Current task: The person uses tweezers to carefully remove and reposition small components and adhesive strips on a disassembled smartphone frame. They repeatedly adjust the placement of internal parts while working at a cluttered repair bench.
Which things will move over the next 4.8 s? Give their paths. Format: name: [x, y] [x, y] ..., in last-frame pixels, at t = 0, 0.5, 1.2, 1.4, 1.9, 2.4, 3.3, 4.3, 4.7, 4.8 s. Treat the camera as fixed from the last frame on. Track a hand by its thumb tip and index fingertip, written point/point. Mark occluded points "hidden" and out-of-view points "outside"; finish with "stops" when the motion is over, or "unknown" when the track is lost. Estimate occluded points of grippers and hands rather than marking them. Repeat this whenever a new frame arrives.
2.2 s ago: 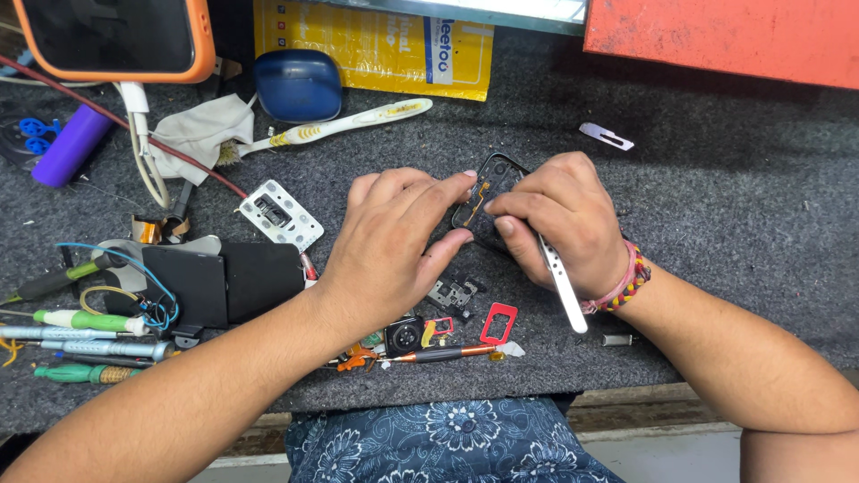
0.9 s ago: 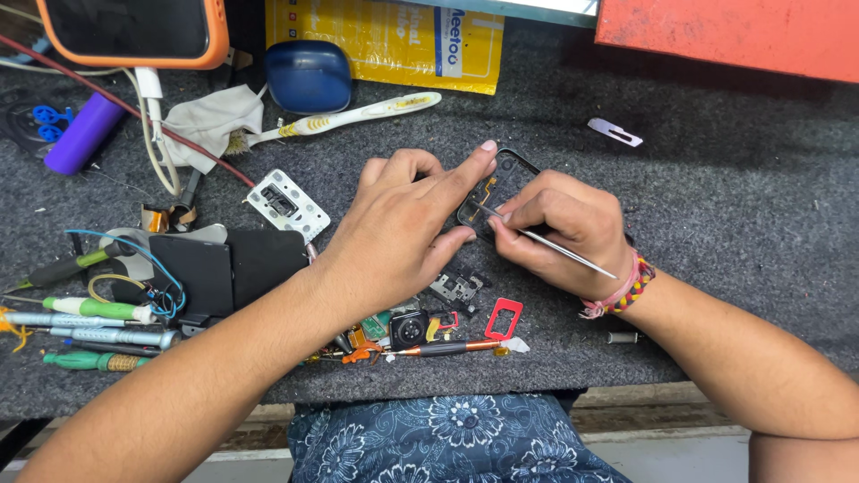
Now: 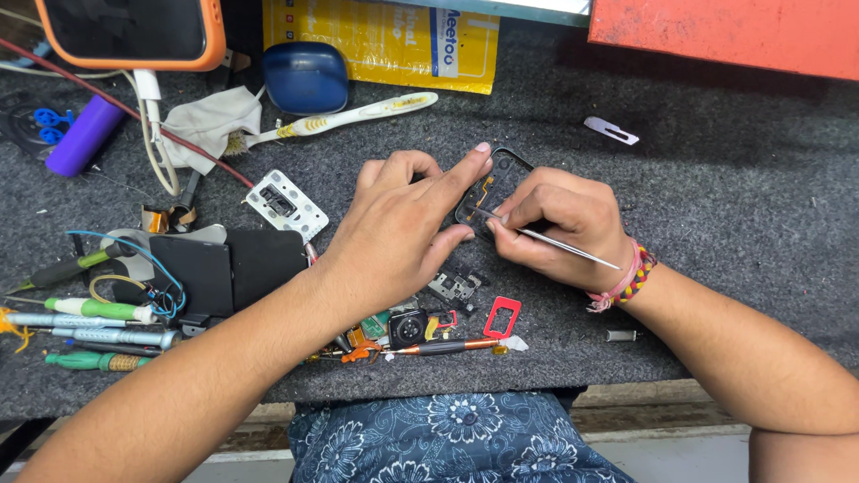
metal tweezers: [545, 237] [541, 240] [535, 240] [535, 240] [547, 241] [532, 248] [562, 233] [556, 272] [569, 229] [548, 228]
left hand: [467, 238]/[485, 150] [466, 237]/[484, 148] [466, 237]/[486, 149] [465, 238]/[484, 148] [466, 238]/[484, 149] [465, 238]/[483, 150] [466, 239]/[483, 143] [465, 243]/[476, 136] [468, 240]/[472, 182] [467, 238]/[469, 184]
right hand: [494, 229]/[517, 226] [491, 228]/[515, 226] [488, 222]/[514, 223] [489, 221]/[515, 223] [495, 224]/[521, 221] [487, 225]/[511, 227] [512, 202]/[542, 211] [505, 249]/[535, 252] [528, 196]/[532, 174] [502, 212]/[507, 174]

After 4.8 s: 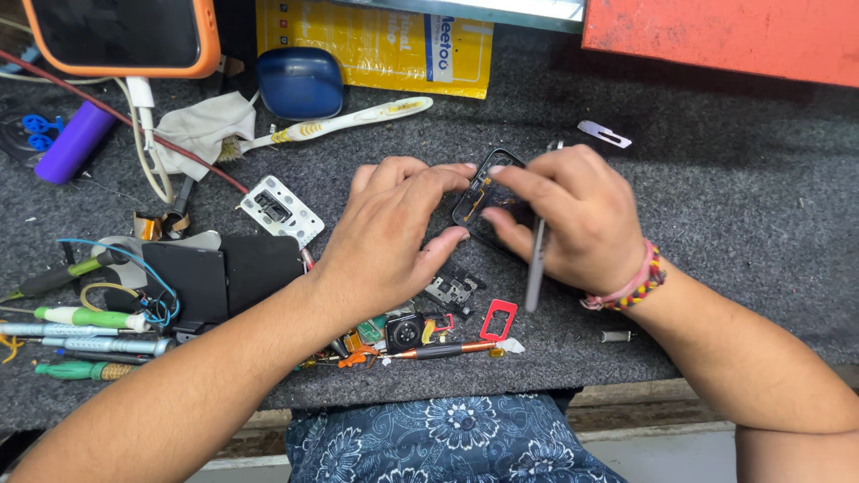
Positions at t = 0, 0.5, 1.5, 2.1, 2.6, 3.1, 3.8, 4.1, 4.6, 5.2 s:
black smartphone frame: [537, 220] [534, 220] [540, 221] [542, 219] [547, 216] [548, 213] [551, 191] [553, 188] [545, 173] [557, 192]
metal tweezers: [542, 228] [542, 225] [665, 208] [719, 171] [685, 168] [623, 195] [604, 179] [678, 141] [680, 114] [666, 108]
thin black adhesive strip: [486, 178] [492, 179] [565, 114] [618, 143] hidden hidden hidden hidden hidden hidden
left hand: [462, 239]/[462, 186] [458, 241]/[465, 216] [461, 241]/[457, 228] [458, 245]/[455, 232] [460, 243]/[460, 231] [465, 244]/[463, 227] [473, 254]/[479, 191] [474, 247]/[475, 189] [464, 230]/[470, 180] [471, 241]/[477, 199]
right hand: [496, 213]/[501, 175] [505, 180]/[515, 171] [611, 141]/[619, 142] [655, 117]/[648, 120] [606, 130]/[618, 123] [574, 197]/[584, 164] [559, 157]/[574, 139] [615, 128]/[636, 123] [644, 126]/[683, 125] [645, 133]/[666, 117]

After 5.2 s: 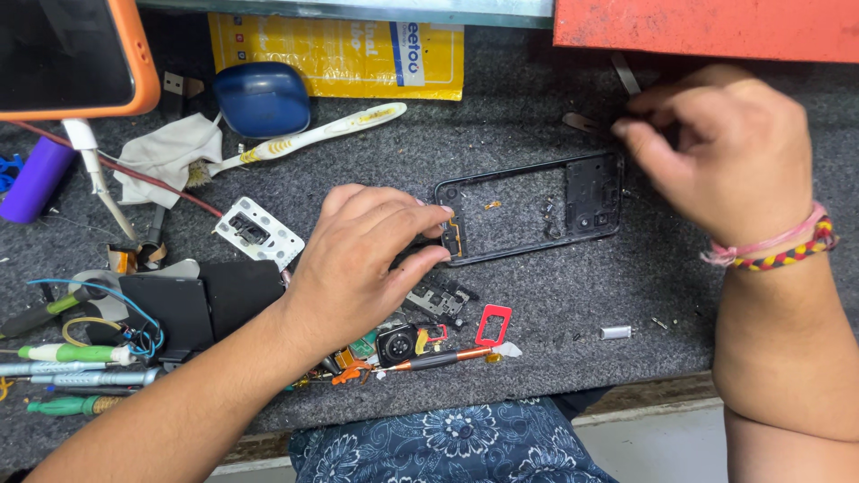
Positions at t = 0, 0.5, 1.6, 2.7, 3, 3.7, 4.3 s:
black smartphone frame: [529, 207] [530, 212] [522, 187] [517, 163] [514, 163] [512, 161] [507, 155]
small scalpel blade: [588, 125] [587, 133] [501, 233] [477, 234] [474, 236] stops
left hand: [444, 261]/[445, 218] [442, 266]/[445, 194] [461, 290]/[430, 259] [458, 267]/[436, 244] [458, 266]/[435, 245] stops
right hand: [623, 135]/[644, 116] [590, 141]/[600, 127] [521, 239]/[501, 228] [491, 252]/[484, 234] [489, 252]/[481, 235] [492, 265]/[471, 242] [484, 249]/[473, 234]

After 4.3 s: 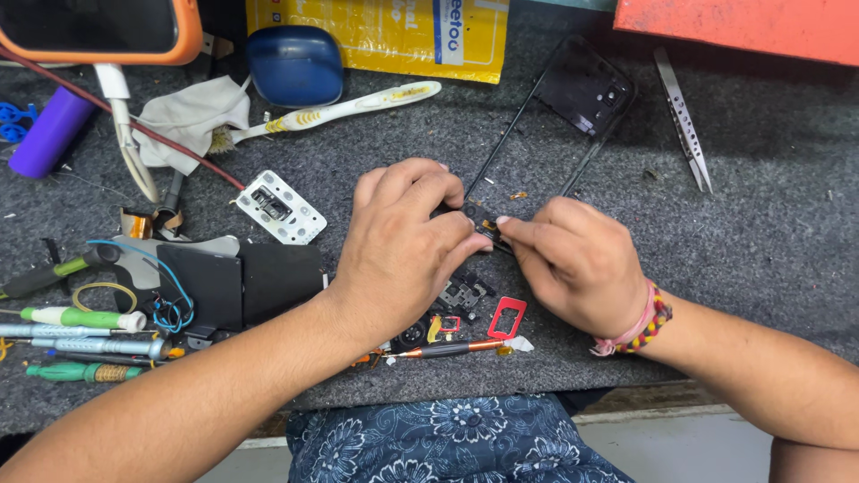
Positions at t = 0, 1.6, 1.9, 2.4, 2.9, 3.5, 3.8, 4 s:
small scalpel blade: [494, 224] [493, 223] [493, 219] [497, 221] [513, 225] [494, 226] stops
left hand: [483, 251]/[464, 239] [484, 253]/[465, 237] [486, 255]/[464, 242] [487, 256]/[481, 192] [488, 258]/[462, 238] stops
right hand: [512, 240]/[504, 224] [515, 234]/[505, 223] [512, 228]/[503, 218] [515, 227]/[507, 215] [535, 232]/[533, 218] [514, 241]/[506, 225] stops

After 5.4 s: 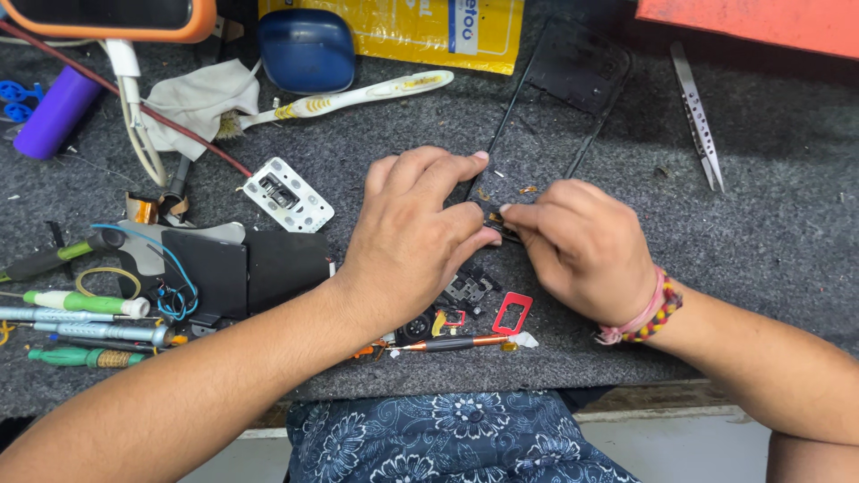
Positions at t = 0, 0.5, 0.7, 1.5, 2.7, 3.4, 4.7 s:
black smartphone frame: [549, 130] [557, 130] [565, 130] [577, 144] [593, 136] [587, 132] [580, 141]
small scalpel blade: [498, 216] [499, 210] [507, 212] [505, 219] [520, 218] [511, 217] [503, 218]
left hand: [494, 246]/[474, 227] [500, 244]/[480, 215] [505, 246]/[494, 166] [491, 238]/[484, 165] [492, 227]/[483, 160] [488, 221]/[475, 167] [490, 232]/[483, 192]
right hand: [522, 226]/[512, 212] [522, 217]/[515, 206] [531, 215]/[522, 206] [530, 224]/[523, 210] [537, 221]/[543, 212] [523, 219]/[526, 211] [530, 228]/[532, 214]

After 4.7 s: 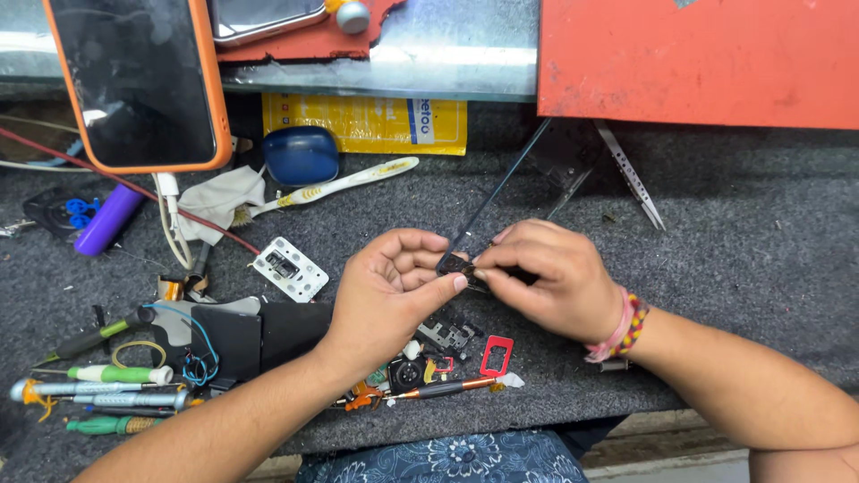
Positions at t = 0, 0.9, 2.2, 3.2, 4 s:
black smartphone frame: [518, 199] [526, 198] [524, 205] [529, 226] [530, 229]
small scalpel blade: [471, 267] [471, 269] [515, 234] [525, 212] [525, 212]
left hand: [455, 281]/[446, 247] [456, 288]/[450, 255] [451, 270]/[445, 228] [458, 264]/[463, 228] [457, 261]/[459, 221]
right hand: [486, 275]/[484, 263] [482, 276]/[482, 270] [530, 243]/[534, 230] unknown

